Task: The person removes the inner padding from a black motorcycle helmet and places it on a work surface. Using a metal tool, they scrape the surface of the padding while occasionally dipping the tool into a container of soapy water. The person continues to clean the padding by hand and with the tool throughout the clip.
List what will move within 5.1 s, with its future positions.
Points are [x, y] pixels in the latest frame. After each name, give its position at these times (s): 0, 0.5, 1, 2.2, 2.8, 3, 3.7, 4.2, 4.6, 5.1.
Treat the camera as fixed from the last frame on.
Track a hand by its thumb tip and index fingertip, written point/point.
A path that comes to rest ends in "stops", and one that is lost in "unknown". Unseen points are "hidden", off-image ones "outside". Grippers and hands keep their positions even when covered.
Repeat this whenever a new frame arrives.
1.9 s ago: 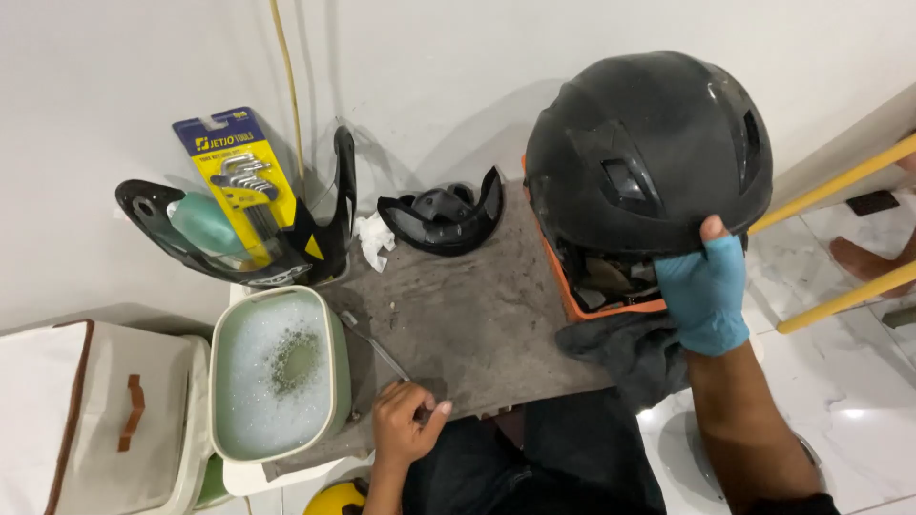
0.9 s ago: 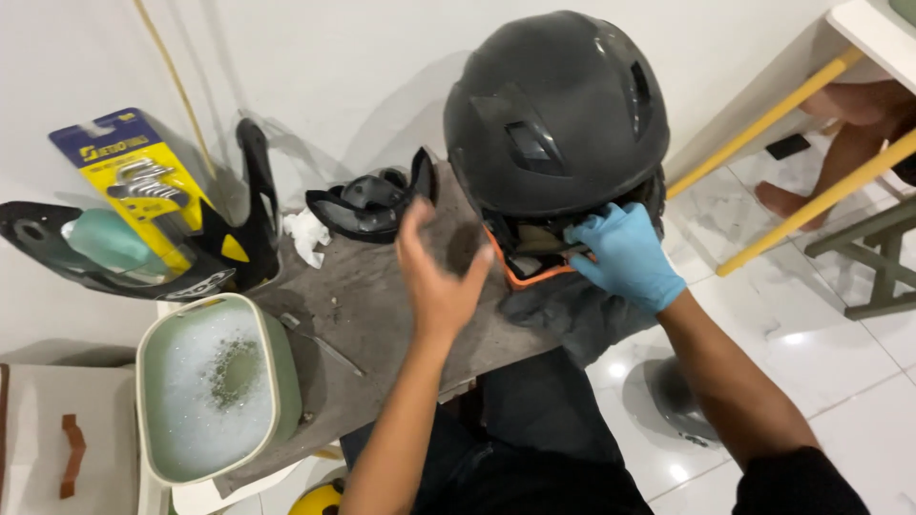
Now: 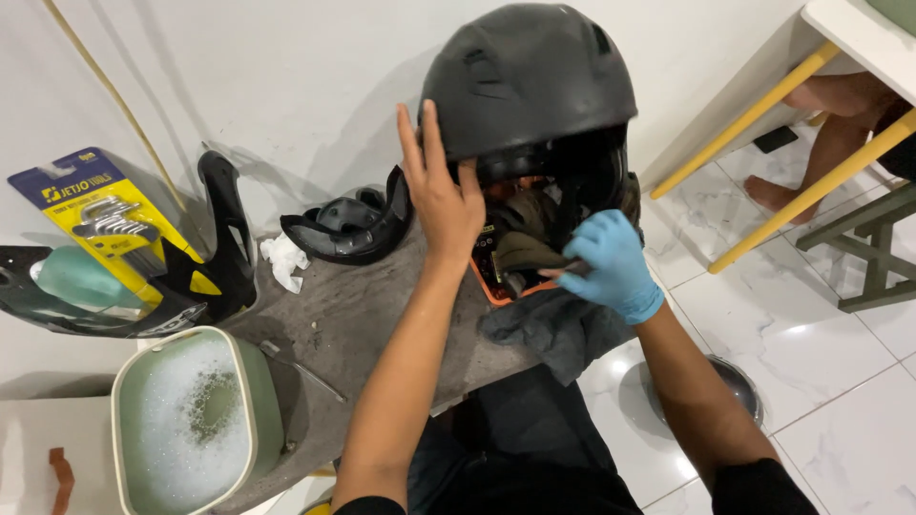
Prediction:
black motorcycle helmet: [528, 107] [509, 107] [503, 105] [523, 105] [517, 127] [518, 126] [516, 121] [517, 123] [516, 128] [526, 163]
olive, grey and black helmet liner padding: [547, 240] [575, 241] [550, 242] [553, 249] [541, 267] [540, 266] [547, 269] [586, 254] [702, 295] [504, 340]
left hand: [456, 154]/[426, 99] [433, 154]/[384, 132] [430, 153]/[378, 134] [448, 150]/[376, 130] [544, 242]/[541, 205] [538, 192]/[534, 171] [545, 200]/[565, 183] [514, 156]/[506, 139] [515, 189]/[519, 177] [380, 366]/[384, 324]
right hand: [547, 275]/[571, 255] [583, 268]/[620, 257] [545, 292]/[580, 287] [558, 307]/[583, 298] [550, 316]/[567, 296] [554, 315]/[573, 297] [558, 306]/[580, 306] [646, 301]/[661, 300] [820, 285]/[793, 279] [517, 302]/[512, 292]

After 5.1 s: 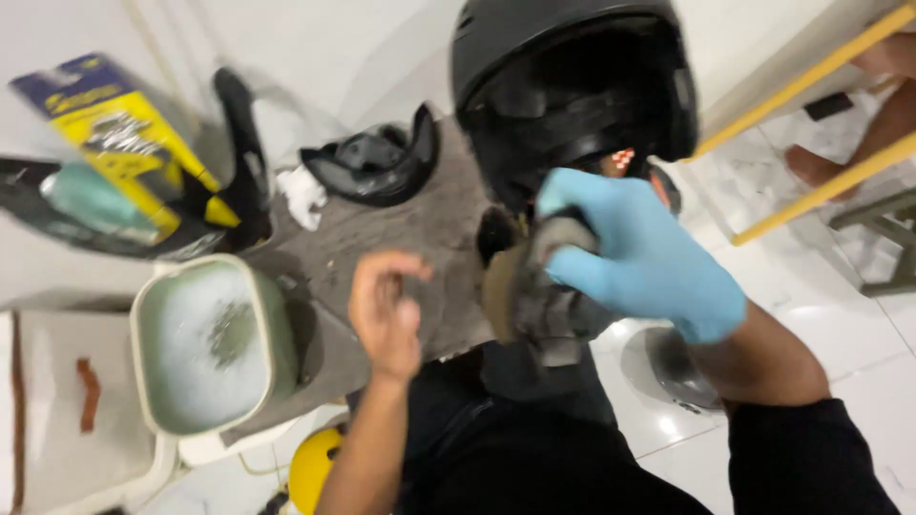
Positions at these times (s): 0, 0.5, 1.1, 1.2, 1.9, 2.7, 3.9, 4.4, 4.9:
olive, grey and black helmet liner padding: [541, 293] [415, 315] [405, 358] [395, 362] [388, 324] [410, 320] [412, 317] [401, 305] [418, 374]
left hand: [408, 308]/[411, 267] [374, 341]/[338, 318] [316, 324]/[318, 308] [314, 324]/[323, 308] [331, 338]/[319, 321] [388, 385]/[372, 367] [351, 307]/[306, 261] [333, 268]/[317, 253] [361, 406]/[354, 418]
right hand: [558, 255]/[555, 243] [369, 248]/[378, 268] [423, 387]/[437, 232] [428, 440]/[445, 294] [460, 311]/[459, 287] [399, 248]/[397, 230] [404, 238]/[393, 222] [425, 245]/[404, 203] [334, 319]/[352, 302]

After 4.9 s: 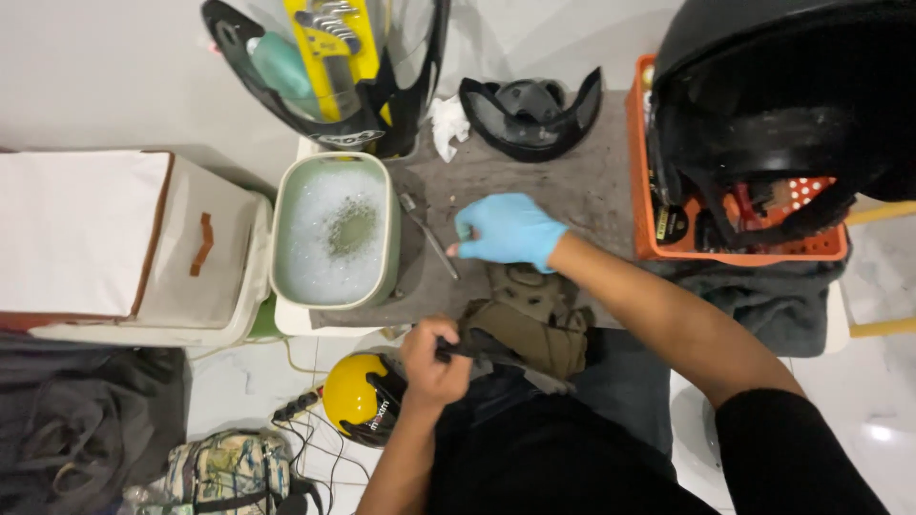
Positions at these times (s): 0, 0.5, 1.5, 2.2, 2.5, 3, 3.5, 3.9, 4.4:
olive, grey and black helmet liner padding: [524, 326] [516, 337] [498, 232] [516, 229] [513, 231] [524, 234] [521, 251] [514, 246] [521, 199]
grey toothbrush-like cleaning tool: [429, 236] [477, 197] [542, 189] [535, 183] [524, 166] [594, 163] [611, 187] [595, 188] [595, 188]
left hand: [460, 335]/[452, 342] [469, 314]/[454, 330] [448, 197]/[449, 156] [454, 182]/[464, 176] [470, 192]/[480, 161] [475, 205]/[468, 160] [450, 218]/[450, 186] [465, 214]/[439, 182] [443, 233]/[436, 218]
right hand: [450, 249]/[467, 240] [497, 222]/[508, 210] [556, 229]/[564, 235] [560, 224]/[567, 227] [542, 195]/[545, 196] [599, 205]/[593, 207] [616, 240]/[623, 228] [606, 251]/[610, 225] [621, 224]/[613, 191]

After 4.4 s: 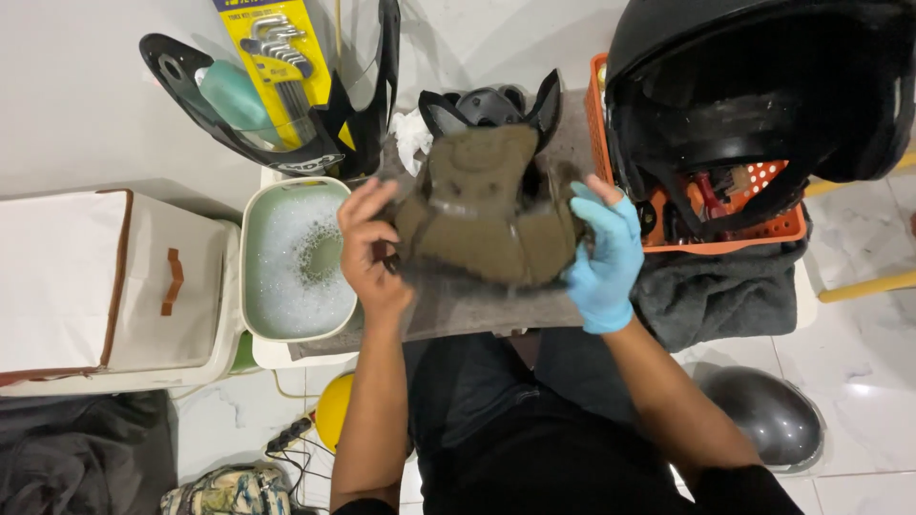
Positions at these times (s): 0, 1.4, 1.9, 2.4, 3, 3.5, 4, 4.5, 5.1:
olive, grey and black helmet liner padding: [484, 215] [481, 279] [496, 296] [507, 261] [479, 275] [507, 254] [536, 256] [494, 281] [527, 304]
left hand: [407, 259]/[400, 241] [415, 250]/[405, 216] [454, 284]/[441, 248] [434, 254]/[415, 277] [432, 317]/[413, 331] [476, 332]/[449, 313] [497, 310]/[451, 287] [428, 291]/[430, 269] [452, 281]/[458, 273]
right hand: [586, 228]/[574, 197] [552, 247]/[560, 211] [542, 283]/[544, 237] [567, 258]/[586, 266] [591, 227]/[566, 204] [605, 262]/[586, 289] [581, 293]/[601, 293] [578, 299]/[591, 226] [575, 233]/[588, 231]

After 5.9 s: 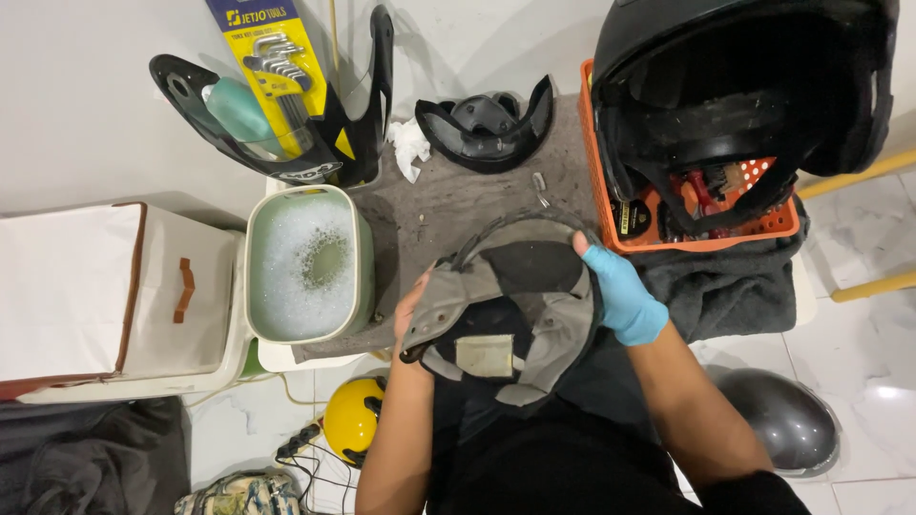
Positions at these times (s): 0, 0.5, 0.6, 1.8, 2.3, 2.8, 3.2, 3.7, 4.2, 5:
olive, grey and black helmet liner padding: [504, 308] [506, 302] [504, 301] [520, 269] [492, 277] [485, 250] [486, 250] [492, 228] [488, 249] [488, 211]
left hand: [430, 279]/[449, 271] [428, 268]/[449, 271] [430, 275]/[445, 269] [432, 283]/[437, 302] [414, 269]/[441, 252] [389, 223]/[425, 203] [379, 183]/[420, 164] [390, 209]/[419, 186] [472, 239]/[459, 257] [462, 210]/[451, 209]
right hand: [569, 228]/[549, 231] [590, 254]/[559, 253] [555, 283]/[551, 274] [613, 256]/[575, 221] [606, 297]/[552, 251] [575, 260]/[550, 247] [584, 244]/[583, 251] [558, 290]/[557, 284] [515, 314]/[512, 305] [550, 258]/[558, 225]

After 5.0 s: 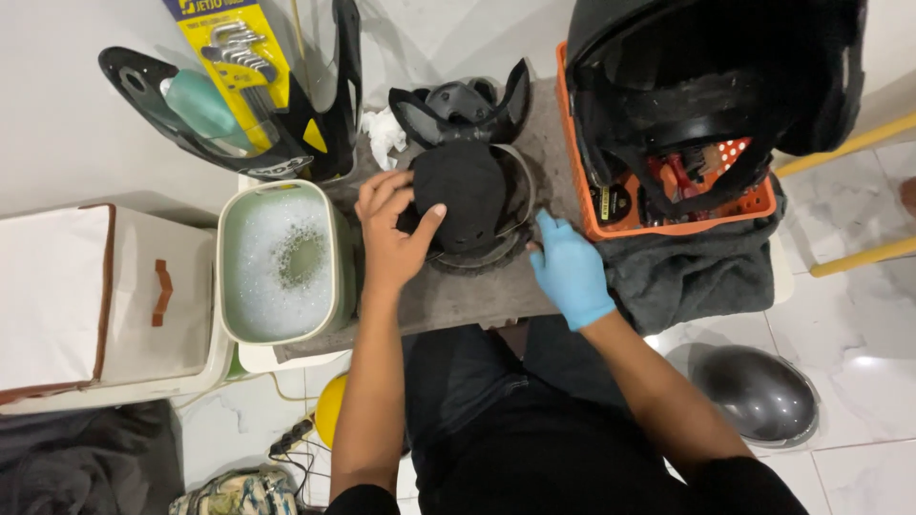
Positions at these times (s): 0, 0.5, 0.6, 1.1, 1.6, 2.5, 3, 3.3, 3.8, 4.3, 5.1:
olive, grey and black helmet liner padding: [467, 203] [463, 222] [464, 221] [465, 226] [458, 219] [485, 211] [472, 212] [464, 209] [476, 212] [476, 211] [473, 231]
grey toothbrush-like cleaning tool: [541, 215] [559, 261] [572, 271] [555, 222] [455, 164] [281, 265] [274, 251] [267, 249] [276, 258] [287, 257] [257, 241]
left hand: [440, 202]/[429, 201] [472, 290]/[470, 263] [471, 284]/[471, 260] [484, 300]/[482, 297] [500, 313]/[479, 273] [467, 305]/[463, 292] [448, 293]/[441, 282] [446, 291]/[438, 287] [449, 293]/[441, 290] [447, 292]/[443, 290] [446, 285]/[443, 280]
right hand: [532, 248]/[539, 214] [575, 305]/[581, 266] [581, 316]/[594, 279] [558, 258]/[582, 272] [496, 167]/[501, 164] [331, 257]/[342, 241] [312, 217]/[323, 224] [316, 222]/[329, 225] [321, 240]/[335, 241] [333, 242]/[345, 238] [319, 231]/[341, 237]

